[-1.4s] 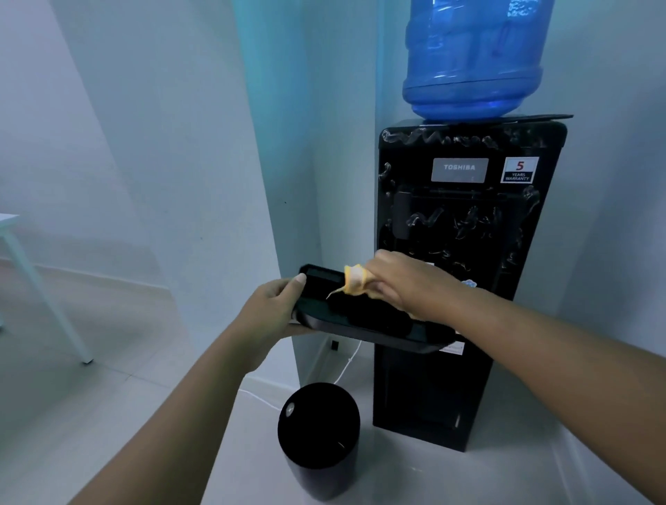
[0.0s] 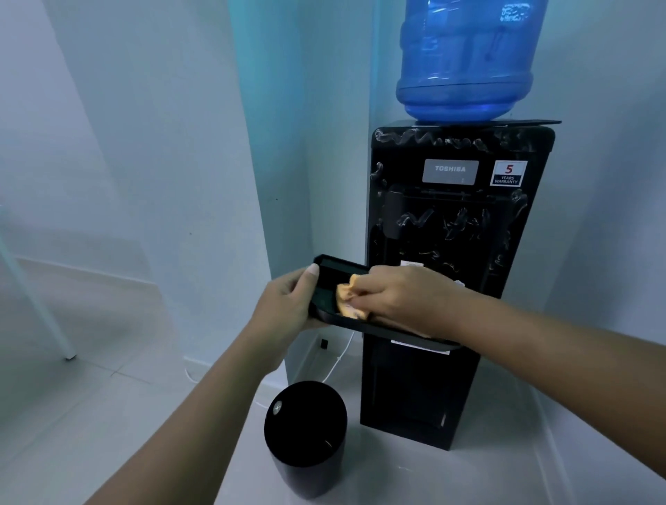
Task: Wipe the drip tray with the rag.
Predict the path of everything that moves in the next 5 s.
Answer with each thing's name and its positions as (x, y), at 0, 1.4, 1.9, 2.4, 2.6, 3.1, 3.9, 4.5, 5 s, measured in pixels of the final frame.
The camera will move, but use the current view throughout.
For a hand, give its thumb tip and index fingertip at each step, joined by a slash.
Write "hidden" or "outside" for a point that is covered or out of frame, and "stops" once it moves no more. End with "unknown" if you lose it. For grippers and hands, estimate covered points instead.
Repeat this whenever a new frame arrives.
black plastic drip tray: (383, 309) (357, 286) (375, 270) (373, 254) (373, 273) (386, 275) (428, 267) (410, 244) (406, 245)
orange rag: (351, 299) (382, 307) (405, 287) (413, 272) (400, 292) (411, 279) (362, 241) (440, 221) (463, 209)
left hand: (313, 267)/(336, 282) (271, 244)/(297, 256) (286, 233)/(310, 248) (280, 224)/(308, 237) (281, 232)/(307, 246) (313, 243)/(318, 257) (363, 274)/(355, 237) (366, 266)/(346, 233) (352, 253)/(336, 229)
right hand: (367, 304)/(353, 303) (390, 310)/(369, 308) (420, 296)/(401, 290) (431, 285)/(417, 274) (411, 280)/(400, 290) (411, 288)/(411, 284) (335, 279)/(330, 244) (435, 208)/(436, 218) (473, 197)/(476, 227)

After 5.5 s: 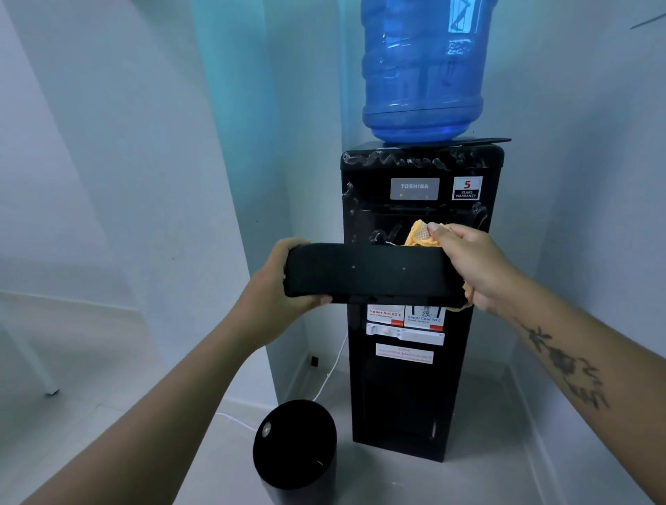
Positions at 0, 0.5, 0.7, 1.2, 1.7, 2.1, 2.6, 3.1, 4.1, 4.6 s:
black plastic drip tray: (375, 274) (391, 257) (382, 253) (372, 253) (382, 264) (385, 278) (374, 282) (365, 285) (385, 279) (389, 269)
orange rag: (427, 237) (359, 239) (370, 239) (384, 245) (354, 250) (346, 252) (369, 272) (378, 281) (392, 256) (442, 237)
left hand: (333, 300)/(315, 242) (350, 275)/(333, 236) (348, 277)/(321, 235) (336, 259)/(310, 227) (343, 262)/(319, 235) (349, 269)/(325, 243) (340, 272)/(320, 241) (322, 279)/(306, 250) (360, 296)/(342, 246) (352, 296)/(341, 269)
right hand: (428, 221)/(418, 238) (348, 257)/(336, 247) (370, 250)/(354, 223) (383, 242)/(370, 226) (356, 258)/(339, 225) (349, 254)/(327, 225) (376, 286)/(357, 242) (380, 287)/(381, 237) (394, 243)/(430, 268) (441, 224)/(448, 248)

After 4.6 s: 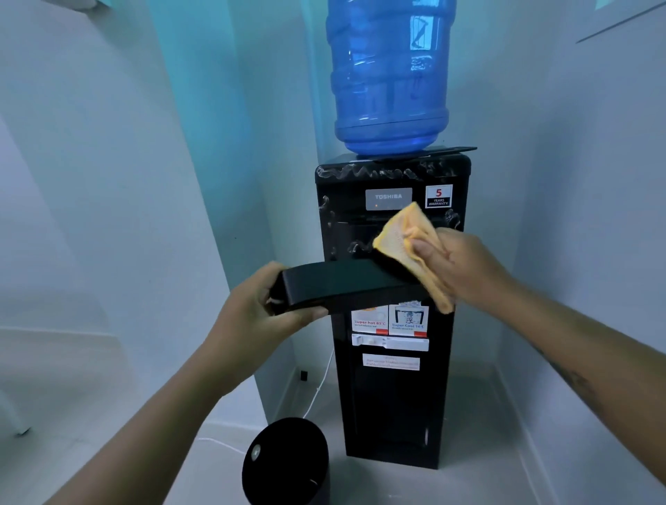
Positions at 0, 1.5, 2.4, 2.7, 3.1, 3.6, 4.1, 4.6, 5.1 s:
black plastic drip tray: (362, 283) (351, 277) (371, 295) (361, 304) (341, 303) (356, 319) (354, 319) (372, 325) (356, 330)
orange rag: (413, 248) (381, 268) (330, 337) (352, 322) (365, 312) (354, 313) (359, 325) (390, 329) (368, 286)
left hand: (326, 313)/(313, 287) (286, 266)/(310, 277) (295, 283)/(319, 306) (291, 281)/(316, 298) (282, 280)/(293, 294) (296, 293)/(316, 308) (299, 294)/(313, 308) (331, 331)/(313, 261) (302, 317)/(312, 313)
right hand: (410, 236)/(420, 258) (362, 276)/(349, 254) (332, 325)/(315, 298) (342, 299)/(337, 273) (386, 288)/(360, 269) (334, 304)/(324, 271) (339, 348)/(328, 298) (352, 311)/(349, 308) (361, 266)/(360, 248)

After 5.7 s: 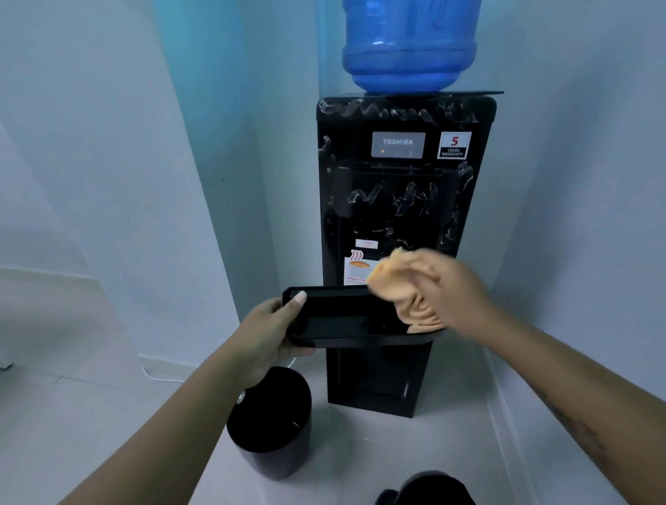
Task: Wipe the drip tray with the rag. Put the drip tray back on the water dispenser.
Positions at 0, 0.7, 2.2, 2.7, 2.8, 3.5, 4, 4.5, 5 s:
black plastic drip tray: (364, 317) (376, 346) (381, 316) (383, 315) (382, 317) (382, 318) (377, 313) stops
orange rag: (406, 288) (447, 378) (418, 284) (353, 302) (357, 303) (367, 308) (406, 289) (438, 256) (449, 259)
left hand: (304, 294)/(312, 308) (332, 313)/(340, 334) (332, 294)/(339, 303) (333, 297)/(343, 306) (333, 297)/(342, 306) (333, 297)/(340, 307) (387, 271)/(383, 268) (392, 234)/(370, 231) (448, 247)/(425, 224)
right hand: (411, 272)/(396, 268) (434, 333)/(434, 359) (413, 285)/(419, 280) (343, 305)/(342, 315) (357, 302)/(348, 303) (371, 312)/(379, 321) (409, 266)/(407, 274) (447, 199)/(449, 199) (483, 152)/(490, 142)

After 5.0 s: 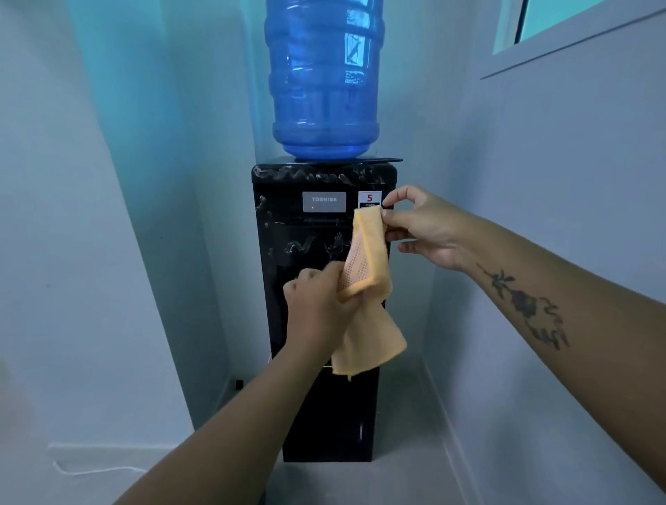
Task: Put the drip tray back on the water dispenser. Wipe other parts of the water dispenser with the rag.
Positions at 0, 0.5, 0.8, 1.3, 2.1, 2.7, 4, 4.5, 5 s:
orange rag: (366, 297) (375, 320) (388, 317) (341, 261) (389, 202) (399, 206) (416, 342) (373, 336) (319, 341)
black slotted drip tray grille: (356, 160) (356, 160) (356, 160) (356, 160) (356, 160) (356, 159) (359, 344) (319, 352) (320, 349)
left hand: (365, 287)/(346, 269) (371, 267)/(362, 282) (369, 318)/(367, 262) (335, 262)/(327, 256) (344, 162)/(318, 165) (341, 166)/(320, 158) (312, 347)/(307, 347) (280, 364)/(286, 369) (280, 352)/(290, 362)
right hand: (379, 213)/(383, 205) (365, 293)/(365, 279) (378, 267)/(372, 278) (332, 238)/(329, 239) (385, 181)/(381, 183) (394, 185)/(392, 187) (418, 328)/(420, 323) (373, 330)/(381, 318) (309, 343)/(316, 337)

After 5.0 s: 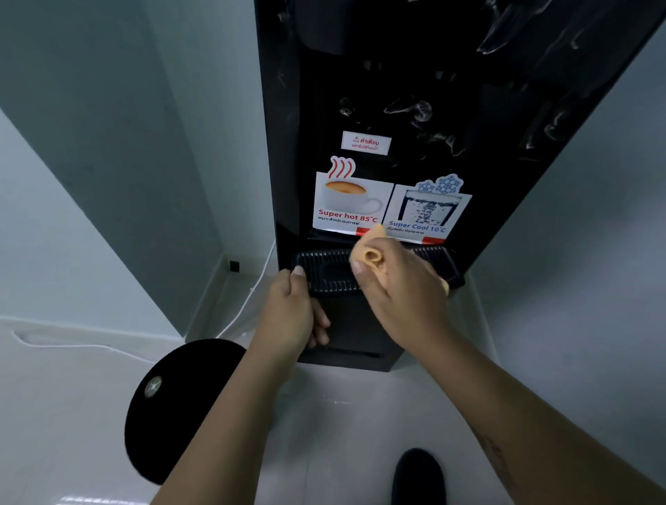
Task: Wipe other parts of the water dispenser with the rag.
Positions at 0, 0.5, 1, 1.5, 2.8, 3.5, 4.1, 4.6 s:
orange rag: (377, 258) (405, 277) (415, 269) (370, 272) (392, 273) (386, 269) (358, 270) (357, 286)
left hand: (296, 267)/(313, 286) (296, 268)/(309, 286) (300, 272)/(316, 288) (287, 271)/(306, 288) (293, 266)/(312, 287) (298, 265)/(318, 284) (293, 268)/(314, 291) (281, 267)/(302, 289)
right hand: (358, 262)/(368, 248) (348, 279)/(348, 261) (382, 264)/(373, 235) (366, 289)/(335, 250) (395, 292)/(375, 259) (345, 279)/(343, 238) (332, 295)/(322, 260) (360, 304)/(340, 263)

